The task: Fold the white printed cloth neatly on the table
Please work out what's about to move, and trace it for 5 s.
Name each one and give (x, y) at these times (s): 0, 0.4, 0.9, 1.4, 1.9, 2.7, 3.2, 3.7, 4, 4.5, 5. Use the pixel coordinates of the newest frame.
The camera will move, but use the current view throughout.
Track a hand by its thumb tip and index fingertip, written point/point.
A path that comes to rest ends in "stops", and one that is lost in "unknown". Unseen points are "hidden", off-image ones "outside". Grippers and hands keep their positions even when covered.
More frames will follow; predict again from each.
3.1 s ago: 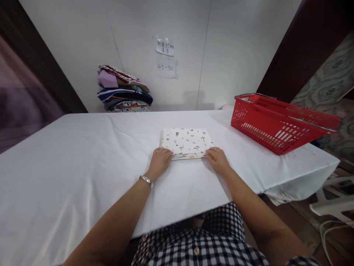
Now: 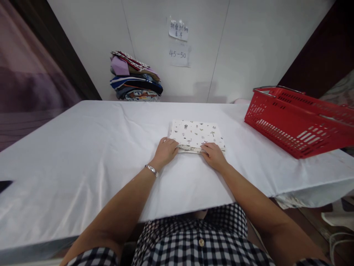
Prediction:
left hand: (177, 148)/(179, 148) (177, 148)/(179, 148) (177, 152)/(178, 150) (177, 149)/(178, 148) (174, 149)/(177, 148) (168, 148)/(175, 147) (165, 150)/(173, 145) (182, 148)/(181, 140) (181, 148)/(178, 141) (176, 140)/(176, 144) (175, 135)/(175, 131)
right hand: (203, 152)/(199, 148) (203, 151)/(199, 147) (201, 155)/(199, 151) (202, 152)/(199, 148) (202, 152)/(198, 150) (202, 153)/(198, 148) (202, 153)/(197, 149) (201, 153)/(196, 150) (202, 155)/(198, 151) (211, 147)/(211, 143) (213, 147)/(211, 143)

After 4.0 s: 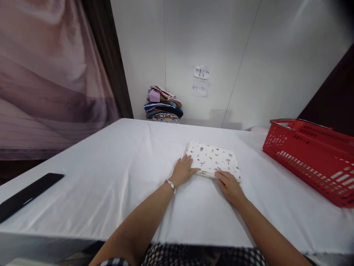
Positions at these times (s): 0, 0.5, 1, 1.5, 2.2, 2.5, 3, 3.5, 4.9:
left hand: (197, 169)/(194, 162) (194, 160)/(193, 164) (192, 155)/(192, 151) (189, 159)/(187, 153) (194, 165)/(192, 167) (193, 155)/(191, 158) (187, 152)/(187, 148) (187, 150)/(190, 148) (194, 166)/(196, 161)
right hand: (218, 179)/(214, 174) (228, 172)/(227, 168) (229, 173)/(227, 168) (235, 170)/(233, 166) (191, 186)/(193, 171) (193, 186)/(191, 173) stops

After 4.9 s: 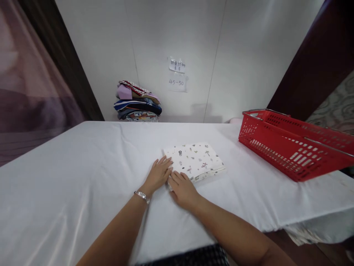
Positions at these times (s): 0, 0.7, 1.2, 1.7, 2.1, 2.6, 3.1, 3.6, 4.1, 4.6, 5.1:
white printed cloth: (194, 163) (190, 164) (191, 165) (193, 164) (193, 163) (185, 162) stops
left hand: (171, 168)/(174, 162) (172, 169)/(176, 166) (171, 169)/(176, 165) (175, 170)/(174, 163) (174, 175)/(178, 166) (158, 165)/(161, 161) (185, 182)/(186, 174) (210, 185)/(210, 182) (209, 184)/(212, 182) (209, 184)/(213, 180) (210, 180)/(211, 180)
right hand: (171, 192)/(167, 178) (193, 157)/(191, 152) (203, 152)/(203, 148) (214, 155)/(215, 153) (214, 156)/(216, 161) (208, 167)/(211, 163) (217, 172)/(218, 167) (217, 180)/(216, 170) (213, 185)/(213, 174) (214, 185)/(212, 180) (216, 185)/(214, 176)

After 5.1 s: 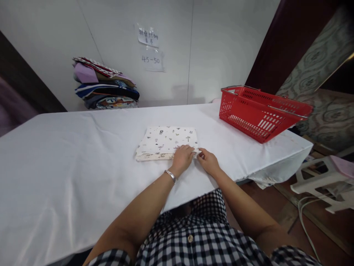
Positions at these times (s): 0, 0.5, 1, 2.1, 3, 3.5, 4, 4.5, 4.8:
white printed cloth: (168, 142) (169, 142) (170, 145) (170, 144) (177, 145) (177, 145) (177, 148) (176, 144) (177, 145)
left hand: (194, 153)/(195, 152) (195, 156)/(196, 157) (171, 154)/(172, 157) (137, 155)/(140, 147) (162, 147)/(161, 141) (161, 147)/(159, 141) (160, 148)/(159, 142) (163, 148)/(163, 143) (163, 148)/(163, 143)
right hand: (199, 156)/(197, 150) (200, 156)/(198, 150) (198, 159)/(195, 156) (188, 161)/(182, 154) (172, 158)/(168, 149) (173, 156)/(170, 151) (189, 133)/(193, 131) (183, 127)/(185, 122) (177, 132)/(178, 127)

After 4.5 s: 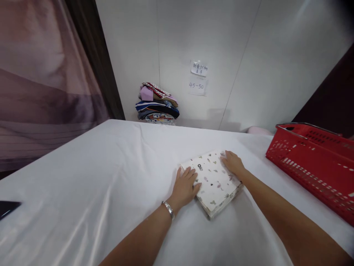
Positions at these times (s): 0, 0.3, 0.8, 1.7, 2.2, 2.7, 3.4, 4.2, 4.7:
white printed cloth: (212, 180) (213, 180) (213, 179) (213, 175) (216, 176) (217, 177) (221, 182) stops
left hand: (199, 183)/(200, 176) (199, 183)/(200, 176) (199, 183)/(199, 175) (197, 182)/(199, 175) (192, 175)/(193, 169) (183, 172)/(184, 161) (188, 182)/(193, 173) (185, 185)/(191, 178) (185, 184)/(191, 176)
right hand: (222, 158)/(224, 153) (214, 162)/(215, 156) (204, 162)/(205, 154) (201, 211)/(198, 192) (204, 213)/(197, 197) (211, 211)/(200, 199) (229, 221)/(221, 207) (233, 219)/(223, 209) (233, 219)/(222, 207)

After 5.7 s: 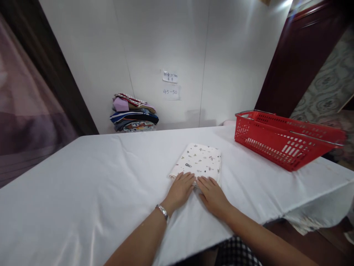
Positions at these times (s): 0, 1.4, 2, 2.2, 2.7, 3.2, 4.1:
left hand: (192, 185)/(198, 179) (197, 192)/(202, 181) (193, 186)/(197, 176) (193, 187)/(197, 176) (192, 186)/(197, 176) (182, 175)/(182, 169) (175, 176)/(181, 172)
right hand: (203, 194)/(195, 182) (214, 153)/(217, 147) (209, 154)/(212, 147) (202, 165)/(203, 159) (202, 169)/(204, 163) (201, 183)/(199, 173) (208, 185)/(204, 177)

